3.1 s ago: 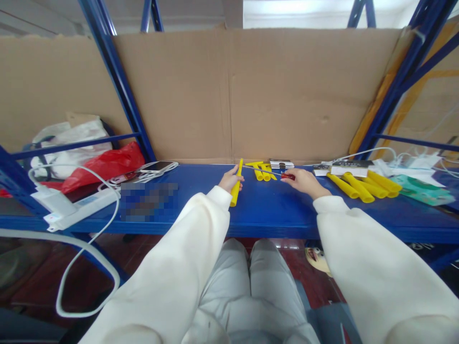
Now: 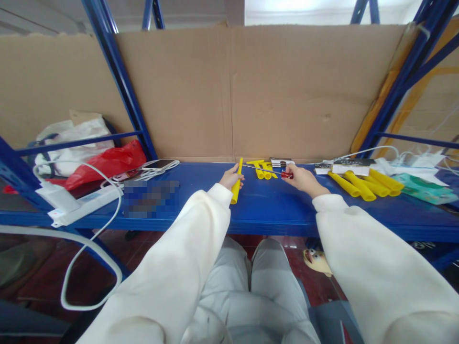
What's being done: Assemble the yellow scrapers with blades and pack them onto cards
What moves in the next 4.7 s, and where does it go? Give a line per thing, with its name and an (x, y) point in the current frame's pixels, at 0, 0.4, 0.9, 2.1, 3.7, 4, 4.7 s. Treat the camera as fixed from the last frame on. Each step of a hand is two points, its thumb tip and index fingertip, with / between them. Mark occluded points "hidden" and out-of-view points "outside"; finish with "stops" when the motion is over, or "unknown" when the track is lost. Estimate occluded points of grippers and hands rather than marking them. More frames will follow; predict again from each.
right hand: (283, 177)/(283, 174) (281, 178)/(282, 179) (281, 178)/(283, 178) (282, 178)/(283, 178) (285, 180)/(284, 179) (286, 183)/(286, 183) (297, 162)/(295, 161)

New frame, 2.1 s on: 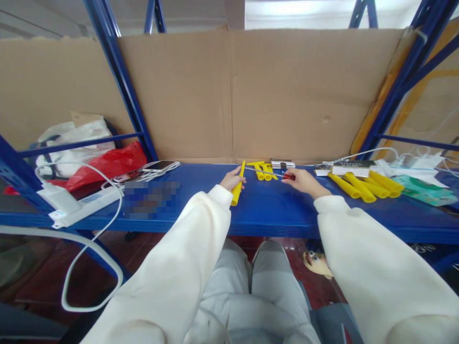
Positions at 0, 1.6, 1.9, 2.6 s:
left hand: (245, 179)/(241, 167) (243, 179)/(238, 171) (246, 178)/(241, 168) (237, 174)/(237, 164)
right hand: (282, 179)/(283, 179) (285, 181)/(285, 180) (286, 184)/(287, 184) (298, 163)/(295, 162)

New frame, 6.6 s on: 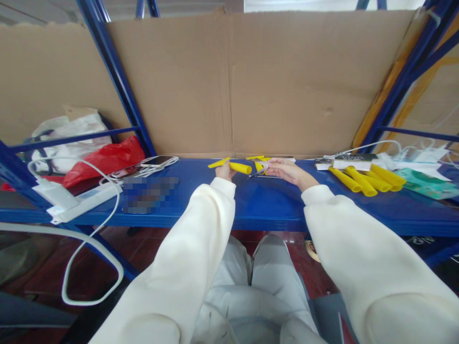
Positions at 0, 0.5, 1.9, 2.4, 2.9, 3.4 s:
yellow scraper: (235, 167) (238, 168) (232, 161) (259, 173) (269, 180) (272, 181)
black and white packaging card: (261, 167) (259, 170) (252, 163) (253, 161) (255, 160) (257, 161)
left hand: (230, 159)/(229, 157) (234, 160)/(234, 158) (240, 157)/(239, 156) (251, 157)/(250, 155) (244, 153)/(248, 159) (246, 156)/(248, 159)

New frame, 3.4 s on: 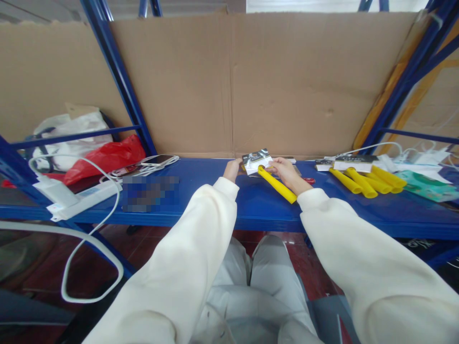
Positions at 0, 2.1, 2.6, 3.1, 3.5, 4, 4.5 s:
yellow scraper: (273, 182) (366, 155) (363, 163) (359, 170) (356, 176) stops
black and white packaging card: (257, 161) (347, 132) (344, 158) (335, 159) (345, 161) stops
left hand: (246, 156)/(249, 158) (242, 165)/(234, 156) (242, 169)/(235, 158) (237, 165)/(234, 156) (239, 167)/(244, 161) (261, 180)/(264, 173) (259, 177)/(260, 172)
right hand: (266, 163)/(271, 161) (345, 154)/(339, 146) (338, 163)/(341, 164) (335, 162)/(333, 161) (305, 155)/(303, 151) (293, 169)/(288, 166) (293, 169)/(287, 169)

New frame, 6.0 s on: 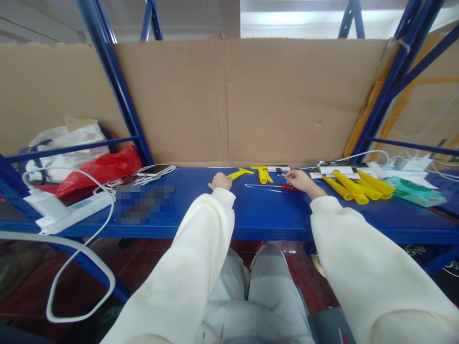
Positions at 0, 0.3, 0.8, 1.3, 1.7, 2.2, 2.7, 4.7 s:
yellow scraper: (235, 176) (235, 176) (235, 176) (236, 178) (237, 178) (238, 183) stops
left hand: (229, 177)/(227, 177) (227, 179)/(225, 177) (230, 180)/(233, 172) (233, 182)/(225, 176) (239, 185)/(242, 175) (235, 184)/(239, 181) stops
right hand: (288, 180)/(283, 179) (288, 180)/(283, 180) (288, 181)/(283, 180) (288, 181)/(283, 181) (288, 181)/(283, 180) (289, 181)/(283, 180) (279, 186)/(281, 188) unknown

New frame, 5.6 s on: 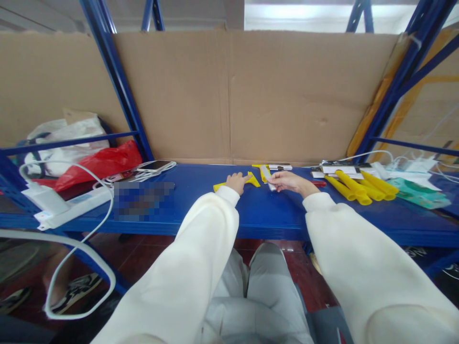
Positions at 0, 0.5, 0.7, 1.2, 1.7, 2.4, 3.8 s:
yellow scraper: (243, 181) (246, 181) (247, 181) (249, 181) (249, 181) (251, 185) (257, 185)
left hand: (241, 183)/(251, 176) (244, 184)/(257, 173) (245, 184)/(256, 173) (247, 184)/(259, 173) (247, 184)/(260, 174) (249, 188)/(264, 182) (254, 189)/(272, 180)
right hand: (264, 182)/(271, 181) (262, 183)/(269, 182) (261, 179)/(267, 182) (259, 180)/(267, 184) (258, 184)/(267, 186) (258, 186)/(267, 188) (265, 166)/(271, 177)

